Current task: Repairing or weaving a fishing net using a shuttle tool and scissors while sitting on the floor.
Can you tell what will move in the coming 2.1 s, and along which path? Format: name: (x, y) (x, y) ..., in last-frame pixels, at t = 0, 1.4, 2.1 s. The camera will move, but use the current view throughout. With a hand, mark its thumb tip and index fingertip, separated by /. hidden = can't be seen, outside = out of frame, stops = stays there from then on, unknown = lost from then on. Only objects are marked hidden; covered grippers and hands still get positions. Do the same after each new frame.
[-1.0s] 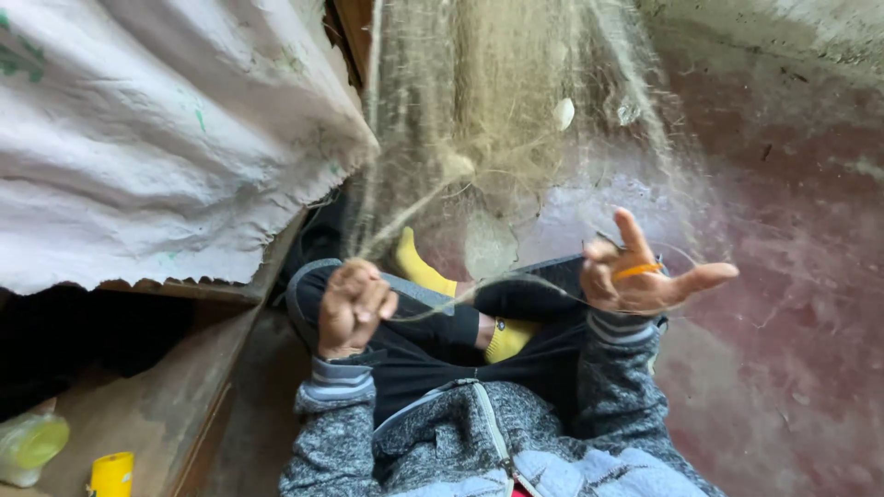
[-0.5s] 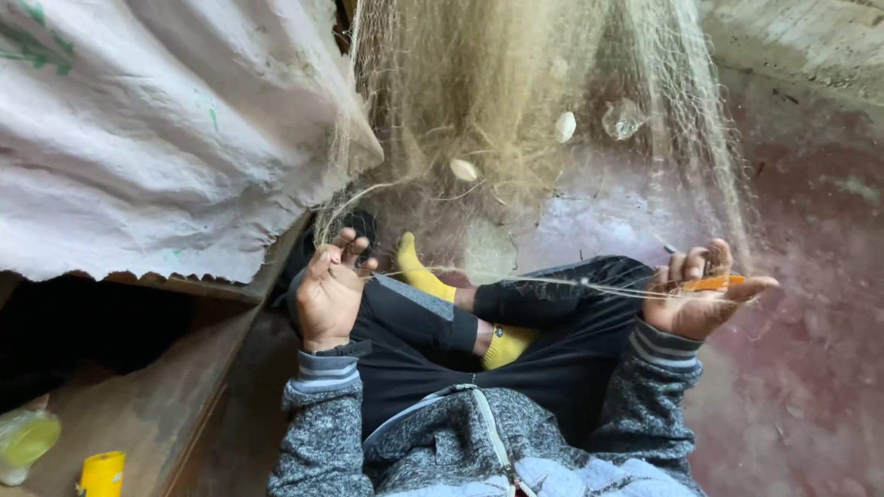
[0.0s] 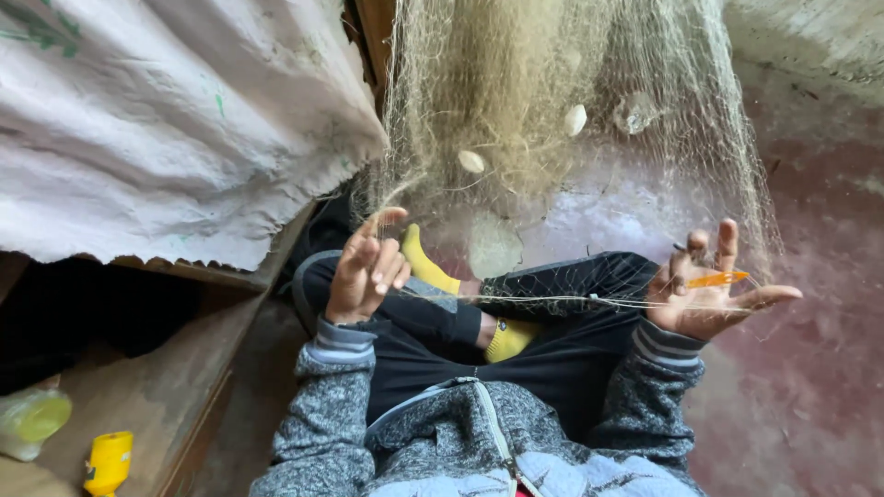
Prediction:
beige fishing net with white floats: (552, 131) (539, 138) (499, 132)
orange netting shuttle: (716, 280) (675, 282) (635, 292)
small metal scissors: (682, 250) (646, 248) hidden
left hand: (376, 243)/(405, 217) (313, 252)/(352, 270) (295, 222)/(330, 232)
right hand: (786, 299)/(726, 222) (747, 288)/(672, 236) (695, 281)/(618, 254)

